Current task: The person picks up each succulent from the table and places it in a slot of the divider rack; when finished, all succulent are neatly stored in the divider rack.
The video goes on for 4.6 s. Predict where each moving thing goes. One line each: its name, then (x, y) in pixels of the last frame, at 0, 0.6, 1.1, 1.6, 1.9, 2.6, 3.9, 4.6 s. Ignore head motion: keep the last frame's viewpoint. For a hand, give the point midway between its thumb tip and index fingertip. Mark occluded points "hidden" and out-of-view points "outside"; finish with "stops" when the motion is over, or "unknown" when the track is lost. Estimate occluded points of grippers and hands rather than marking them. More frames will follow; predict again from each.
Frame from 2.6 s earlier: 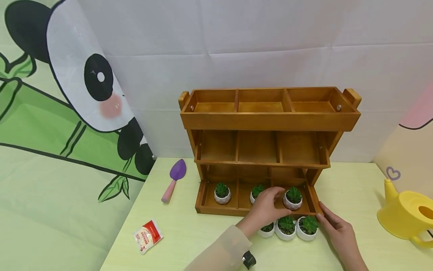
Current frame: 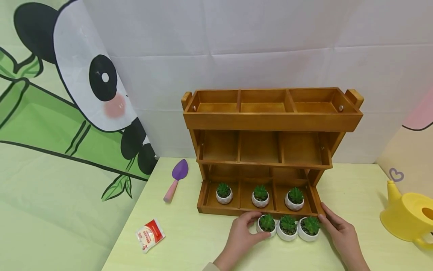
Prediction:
succulent in white pot: (267, 225) (268, 227) (268, 228) (268, 228) (268, 228) (267, 227) (278, 209) (292, 195)
left hand: (261, 222) (263, 225) (264, 227) (264, 226) (264, 226) (264, 225) (275, 206) (287, 193)

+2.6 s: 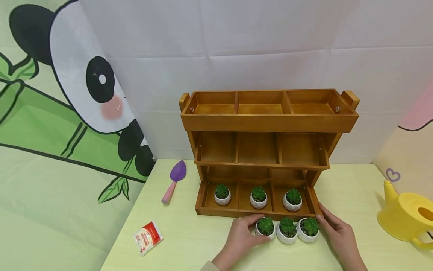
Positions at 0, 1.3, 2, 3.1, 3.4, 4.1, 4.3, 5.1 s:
succulent in white pot: (265, 228) (276, 210) (289, 196) (305, 156) (306, 151) stops
left hand: (262, 226) (273, 207) (285, 194) (301, 155) (302, 151) (304, 150) (304, 149) (300, 149)

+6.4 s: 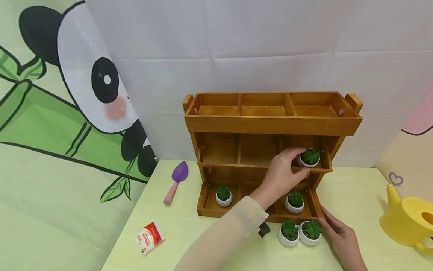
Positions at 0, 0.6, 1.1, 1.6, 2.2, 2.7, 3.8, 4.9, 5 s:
left hand: (301, 160) (298, 174) (290, 193) (284, 208) (279, 221) (281, 227) (286, 233) stops

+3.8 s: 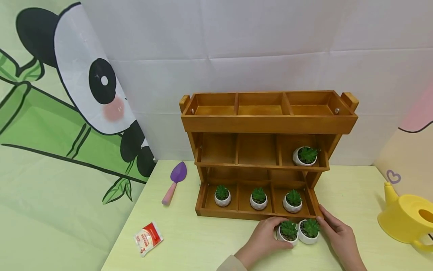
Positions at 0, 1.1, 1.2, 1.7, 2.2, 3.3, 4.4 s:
succulent in white pot: (288, 233) (288, 233) (288, 233) (285, 233) (281, 228) (271, 197) (266, 158)
left hand: (284, 232) (284, 232) (284, 232) (282, 232) (277, 227) (268, 195) (263, 158)

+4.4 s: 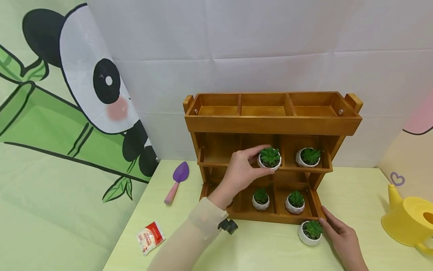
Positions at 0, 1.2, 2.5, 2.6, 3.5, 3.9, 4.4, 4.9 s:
succulent in white pot: (269, 159) (265, 149) (263, 154) stops
left hand: (266, 158) (262, 149) (260, 151) (260, 151) (255, 156) (249, 165) (251, 186) (265, 207)

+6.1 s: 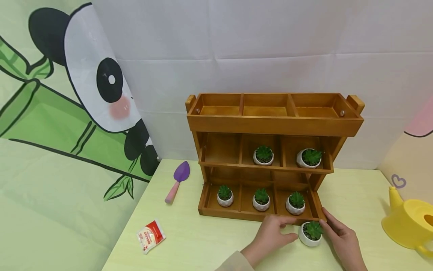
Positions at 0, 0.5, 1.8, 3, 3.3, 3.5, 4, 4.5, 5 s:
succulent in white pot: (311, 233) (311, 233) (315, 235) (317, 237) (318, 237) (318, 237) (313, 237) (300, 227) (282, 213)
left hand: (291, 227) (296, 229) (308, 233) (313, 236) (313, 236) (313, 235) (308, 234) (295, 225) (277, 211)

